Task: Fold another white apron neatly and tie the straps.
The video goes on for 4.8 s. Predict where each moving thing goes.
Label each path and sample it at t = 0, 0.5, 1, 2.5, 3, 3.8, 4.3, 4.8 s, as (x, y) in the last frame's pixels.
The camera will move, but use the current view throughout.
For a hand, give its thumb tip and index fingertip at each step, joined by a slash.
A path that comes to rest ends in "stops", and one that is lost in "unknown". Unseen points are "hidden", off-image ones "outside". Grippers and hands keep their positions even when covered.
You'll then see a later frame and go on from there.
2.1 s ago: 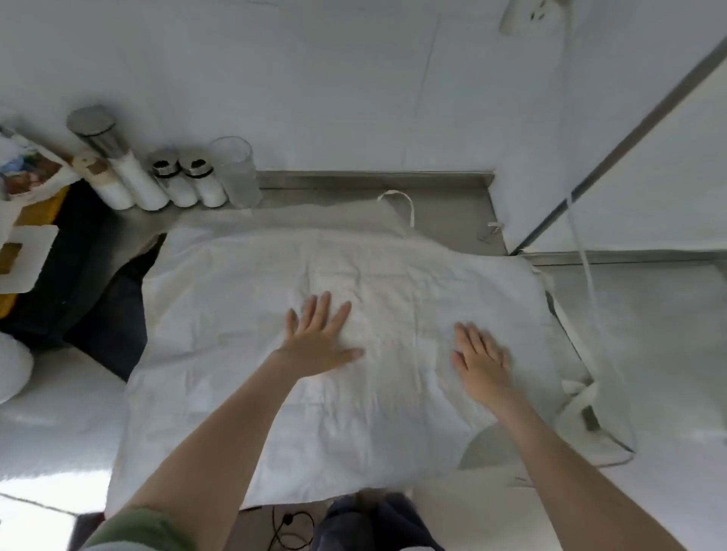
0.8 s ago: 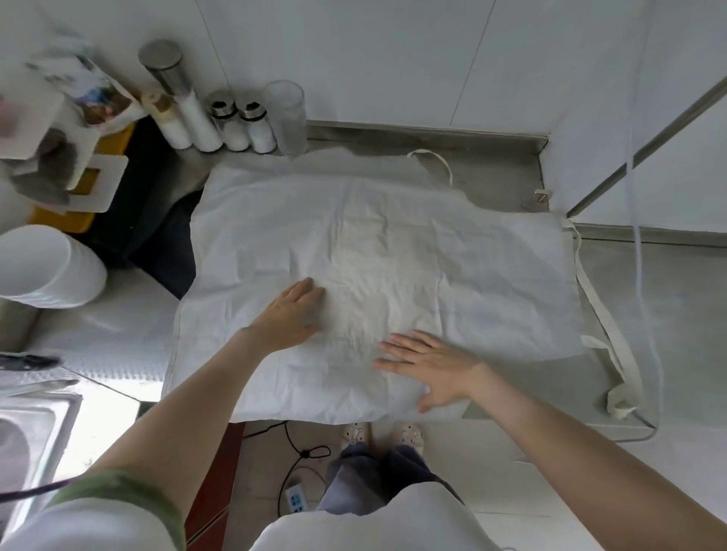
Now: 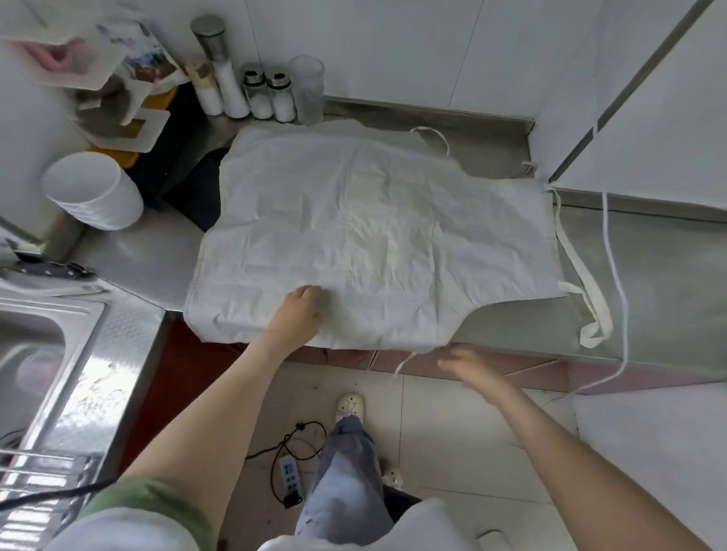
white apron with cutlery print: (375, 239) (373, 243) (383, 229) (375, 212) (377, 219) (366, 229) stops
left hand: (313, 311)/(317, 285) (282, 335)/(274, 353) (251, 294)/(253, 292) (324, 228)/(306, 204) (290, 274)/(312, 243) (302, 240)/(297, 222) (290, 154)/(297, 143) (303, 132)/(305, 126)
right hand: (441, 361)/(440, 358) (434, 334)/(423, 324) (456, 291)/(446, 291) (394, 235)/(419, 188) (406, 272)/(373, 246) (424, 225)/(424, 199) (360, 138)/(357, 138) (362, 146)/(356, 132)

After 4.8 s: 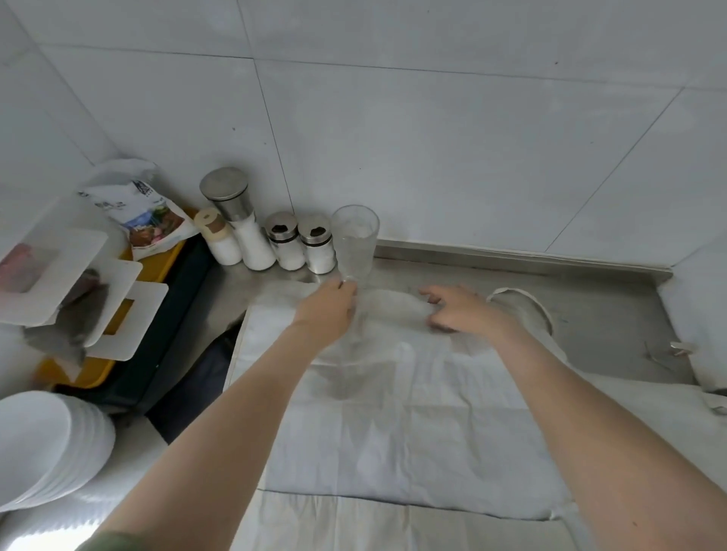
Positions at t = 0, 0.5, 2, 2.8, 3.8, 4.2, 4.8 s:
white apron with cutlery print: (443, 454) (448, 468) (442, 496) (430, 500) (418, 528) (448, 545) (447, 525)
left hand: (349, 301)/(350, 287) (398, 302)/(394, 295) (350, 344)/(345, 344) (433, 470)/(386, 406) outside/(541, 460) (558, 521)/(547, 475) (514, 429)/(504, 416)
right hand: (432, 319)/(420, 290) (437, 314)/(434, 302) (552, 396)/(550, 402) (709, 511)/(712, 508) outside (645, 378)/(652, 394) (567, 372)/(555, 314)

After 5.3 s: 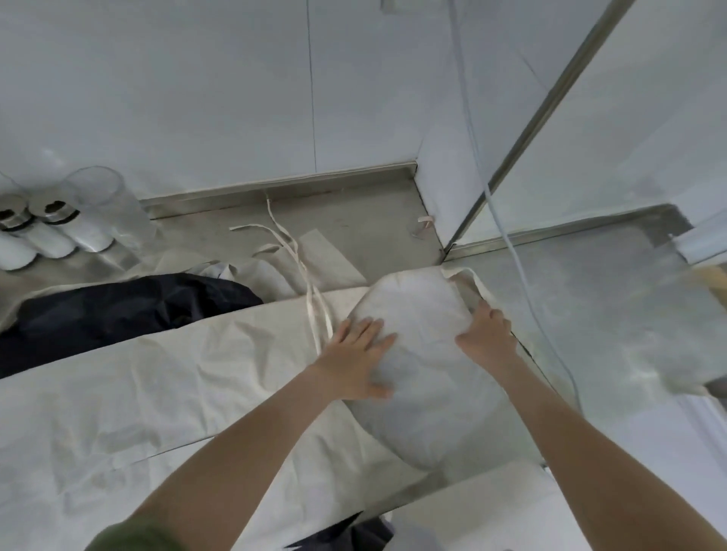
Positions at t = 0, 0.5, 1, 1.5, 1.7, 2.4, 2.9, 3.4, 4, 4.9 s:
white apron with cutlery print: (244, 398) (252, 405) (242, 408) (241, 409) (238, 419) (255, 437) (248, 445) (220, 414) (240, 408) (236, 440)
left hand: (390, 384)/(395, 328) (378, 393)/(386, 332) (388, 335)/(385, 339) (368, 342)/(358, 331) (388, 319)/(376, 335) (335, 346)/(343, 351) (327, 419)/(313, 435) (393, 358)/(393, 322) (395, 355)/(405, 320) (168, 344)/(172, 335)
right hand: (465, 338)/(483, 308) (465, 357)/(474, 351) (407, 385)/(382, 368) (470, 382)/(474, 388) (444, 354)/(444, 357) (442, 434)/(417, 384) (446, 401)/(443, 366) (450, 454)/(430, 384) (454, 401)/(438, 379) (281, 329)/(260, 299)

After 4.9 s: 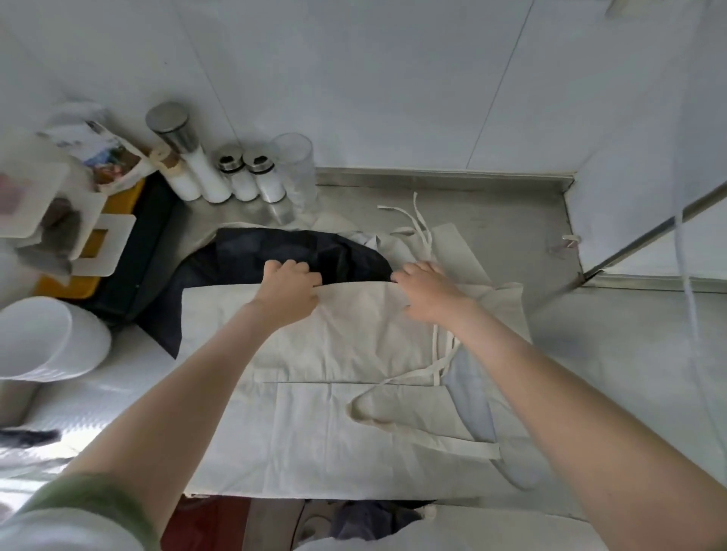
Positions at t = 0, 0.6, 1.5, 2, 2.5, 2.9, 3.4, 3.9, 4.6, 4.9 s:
white apron with cutlery print: (346, 386) (350, 379) (353, 406) (340, 410) (331, 405) (332, 408) (340, 371) (320, 363) (320, 371) (321, 371)
left hand: (313, 289)/(315, 283) (290, 296)/(301, 296) (296, 384)/(271, 399) (294, 346)/(295, 341) (347, 333)/(345, 330) (370, 328)/(374, 327) (385, 327)/(370, 322) (411, 373)/(417, 341) (428, 422)/(446, 366) (435, 425)/(447, 367)
right hand: (405, 304)/(392, 272) (463, 296)/(443, 288) (433, 433)/(409, 372) (469, 370)/(473, 374) (516, 328)/(524, 341) (486, 343)/(479, 353) (511, 334)/(508, 324) (501, 357)/(520, 327) (562, 426)/(563, 409) (591, 445)/(596, 394)

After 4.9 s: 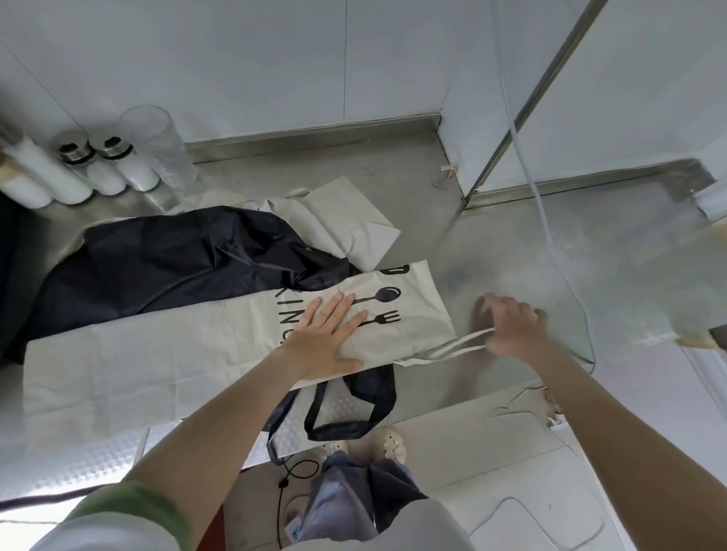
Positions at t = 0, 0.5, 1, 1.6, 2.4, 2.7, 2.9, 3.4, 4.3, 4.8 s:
white apron with cutlery print: (244, 347) (268, 341) (256, 352) (274, 330) (293, 345) (307, 352) (313, 347) (327, 336) (313, 338) (332, 332)
left hand: (363, 360)/(365, 307) (272, 344)/(258, 307) (229, 328)/(215, 302) (194, 313)/(201, 304) (212, 318)/(229, 307) (243, 331)/(227, 323) (253, 328)/(231, 330) (137, 353)/(133, 367) (176, 363)/(184, 345) (185, 355)/(178, 359)
right hand: (494, 336)/(491, 295) (337, 339)/(326, 305) (325, 307)/(307, 270) (359, 283)/(332, 273) (392, 302)/(372, 287) (434, 308)/(443, 299) (424, 278)/(410, 239) (250, 352)/(235, 323) (135, 340)/(141, 364) (220, 344)/(239, 318)

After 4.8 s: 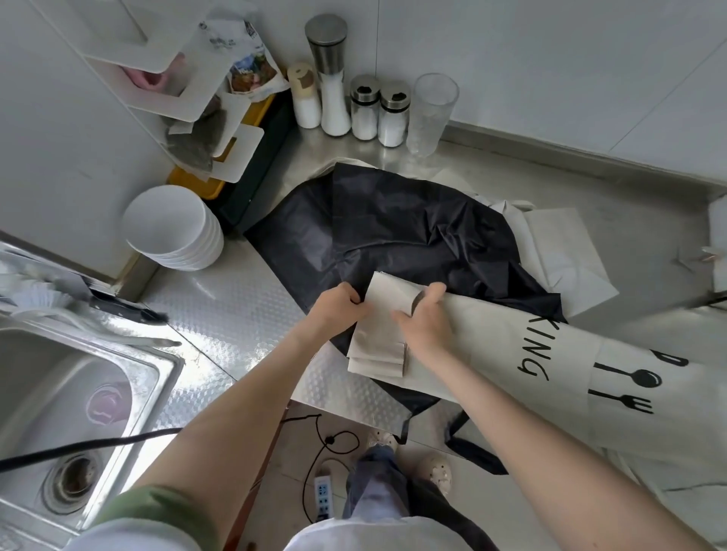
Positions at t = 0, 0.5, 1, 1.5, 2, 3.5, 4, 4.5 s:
white apron with cutlery print: (511, 358) (531, 366) (553, 368) (558, 373) (556, 381) (570, 389) (601, 396) (588, 401)
left hand: (368, 303)/(358, 302) (402, 317)/(412, 294) (457, 325)/(450, 302) (446, 327)/(443, 336) (440, 350)/(439, 318) (525, 338)/(502, 337) (585, 331)/(552, 342) (552, 366)/(517, 344)
right hand: (399, 310)/(425, 296) (418, 294)/(417, 311) (451, 294)/(421, 318) (457, 321)/(442, 327) (445, 354)/(480, 326) (496, 359)/(516, 365) (562, 347)/(531, 343) (590, 385)/(584, 394)

